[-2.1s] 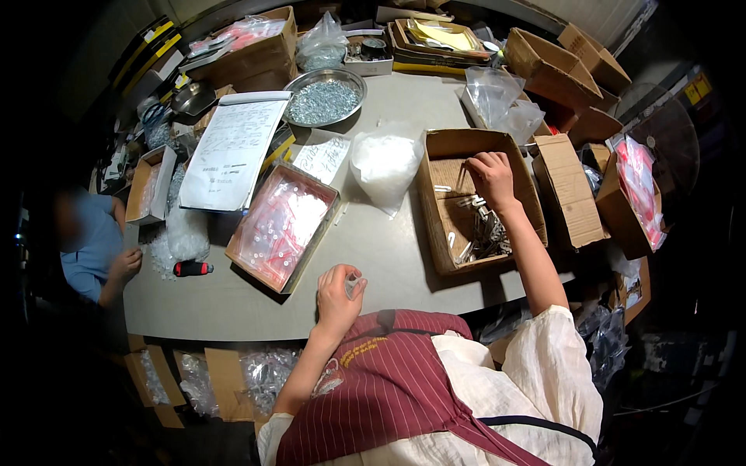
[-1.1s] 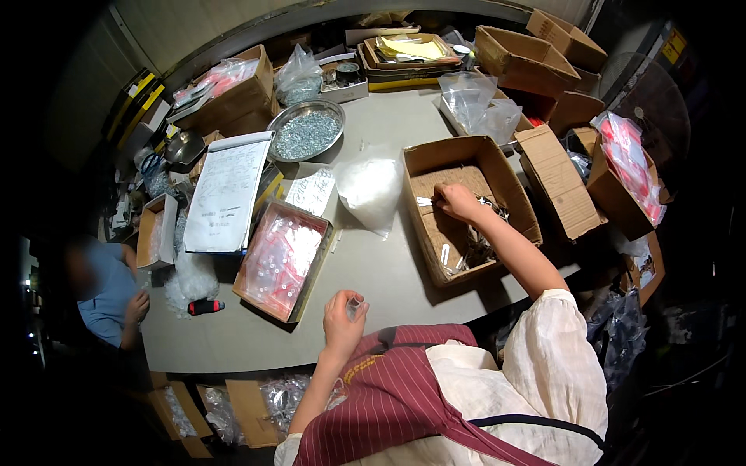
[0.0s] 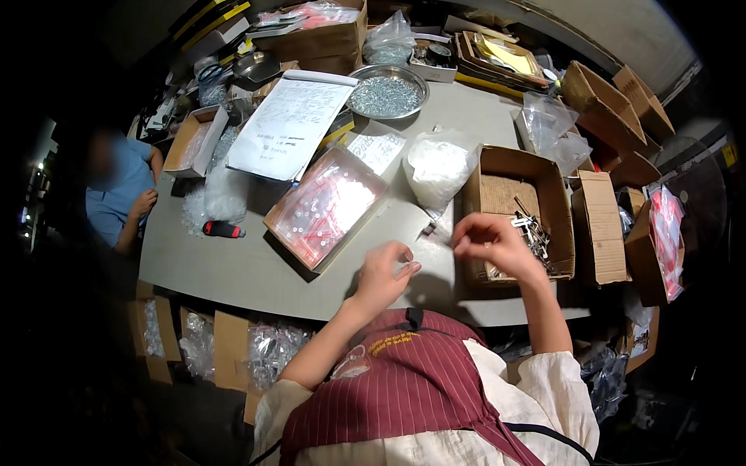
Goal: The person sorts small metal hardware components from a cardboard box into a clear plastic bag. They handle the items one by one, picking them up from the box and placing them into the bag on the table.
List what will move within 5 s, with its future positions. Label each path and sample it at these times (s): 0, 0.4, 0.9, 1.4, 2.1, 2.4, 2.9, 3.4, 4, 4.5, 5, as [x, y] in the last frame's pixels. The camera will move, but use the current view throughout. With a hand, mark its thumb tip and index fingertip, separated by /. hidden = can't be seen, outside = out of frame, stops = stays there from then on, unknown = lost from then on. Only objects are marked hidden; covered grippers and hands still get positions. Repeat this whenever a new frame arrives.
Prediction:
small clear zip bag: [402, 268] [401, 271] [393, 274] [380, 257] [365, 265] [360, 278] [343, 321] [288, 358] hidden hidden hidden
bunch of slotted metal brackets: [435, 231] [412, 269] hidden hidden [374, 264] [372, 274] [346, 324] [292, 365] hidden hidden hidden
small clear zip bag: hidden hidden hidden hidden hidden hidden hidden hidden hidden [351, 228] [377, 259]
left hand: [415, 265]/[406, 257] [403, 267]/[402, 258] [407, 270]/[407, 255] [393, 266]/[394, 232] [351, 255]/[353, 247] [342, 264]/[341, 263] [329, 317]/[323, 319] [269, 367]/[269, 366] [310, 363]/[305, 367] [316, 277]/[303, 260] [365, 264]/[364, 259]
right hand: [463, 248]/[461, 240] [422, 273]/[421, 262] [408, 265]/[398, 257] [391, 266]/[383, 252] [387, 242]/[387, 236] [380, 253]/[380, 248] [353, 316]/[348, 307] [319, 305]/[315, 300] [342, 207]/[346, 203] [370, 195]/[359, 190] [380, 177]/[368, 178]

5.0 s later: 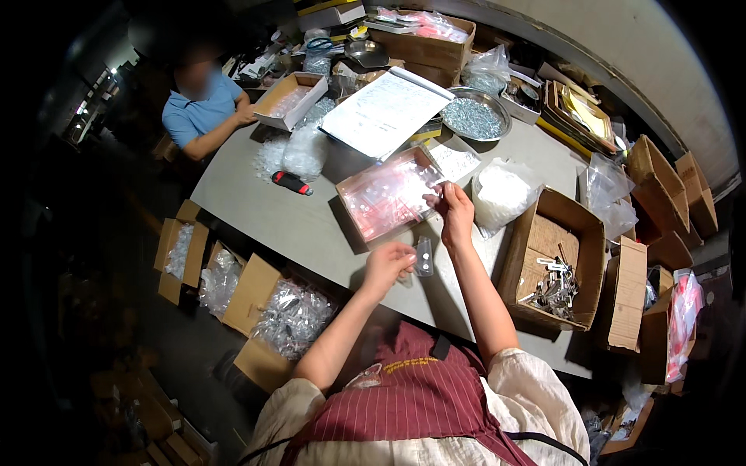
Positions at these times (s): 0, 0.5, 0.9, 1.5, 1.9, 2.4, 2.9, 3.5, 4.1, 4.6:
small clear zip bag: [422, 256] [422, 302] [438, 296] [403, 286] [390, 269] [431, 256] [443, 270] [445, 274] [432, 276] [440, 277]
bunch of slotted metal brackets: hidden hidden hidden hidden hidden hidden hidden [561, 258] [544, 258] [544, 260]
left hand: [411, 257]/[411, 252] [412, 293]/[412, 286] [427, 280]/[427, 274] [407, 279]/[397, 280] [403, 272]/[392, 263] [426, 268]/[426, 254] [438, 275]/[453, 252] [453, 277]/[450, 270] [442, 280]/[439, 273] [448, 281]/[444, 275]
right hand: [447, 185]/[436, 183] [438, 300]/[430, 290] [463, 285]/[462, 280] [447, 253]/[449, 227] [451, 224]/[450, 216] [446, 253]/[449, 245] [462, 299]/[446, 276] [564, 269]/[569, 266] [552, 261]/[556, 258] [547, 277]/[550, 273]

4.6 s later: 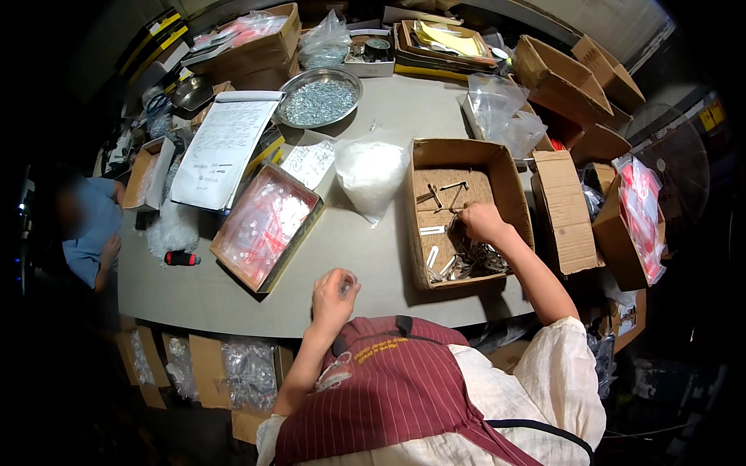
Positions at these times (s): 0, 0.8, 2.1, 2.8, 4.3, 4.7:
small clear zip bag: [346, 285] [351, 281] [368, 265] [313, 305] hidden hidden
bunch of slotted metal brackets: [458, 211] [444, 214] [382, 269] [317, 305] hidden hidden
small clear zip bag: hidden hidden hidden hidden [298, 273] [331, 289]
left hand: [357, 285]/[350, 282] [361, 280]/[356, 273] [356, 251]/[362, 244] [293, 297]/[292, 297] [293, 268]/[297, 261] [327, 282]/[333, 275]
right hand: [469, 226]/[471, 221] [450, 212]/[446, 203] [386, 251]/[387, 249] [309, 303]/[311, 293] [334, 289]/[329, 288] [462, 200]/[460, 193]

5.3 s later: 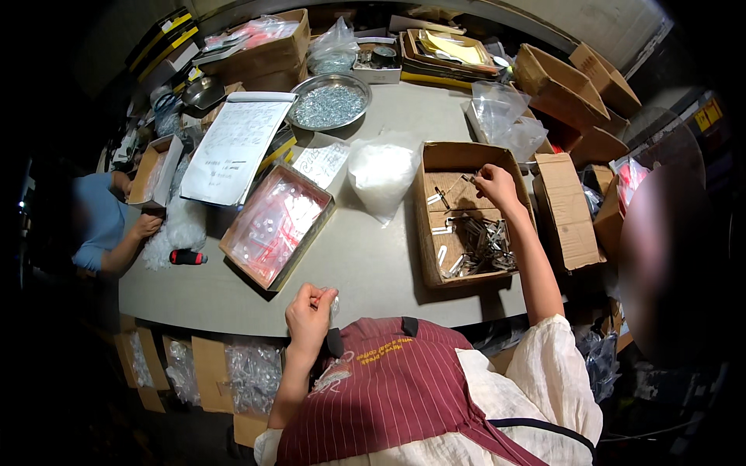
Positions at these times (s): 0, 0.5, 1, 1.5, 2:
small clear zip bag: [332, 304] [352, 289] [357, 285] [355, 275] [374, 261]
bunch of slotted metal brackets: [471, 181] [467, 178] [463, 185] [459, 178] [452, 191]
left hand: [330, 294]/[324, 293] [356, 289]/[347, 290] [360, 291]/[352, 284] [363, 282]/[353, 272] [380, 271]/[371, 257]
right hand: [473, 181]/[476, 182] [472, 181]/[473, 177] [473, 198]/[475, 196] [458, 184]/[468, 188] [466, 193]/[469, 197]

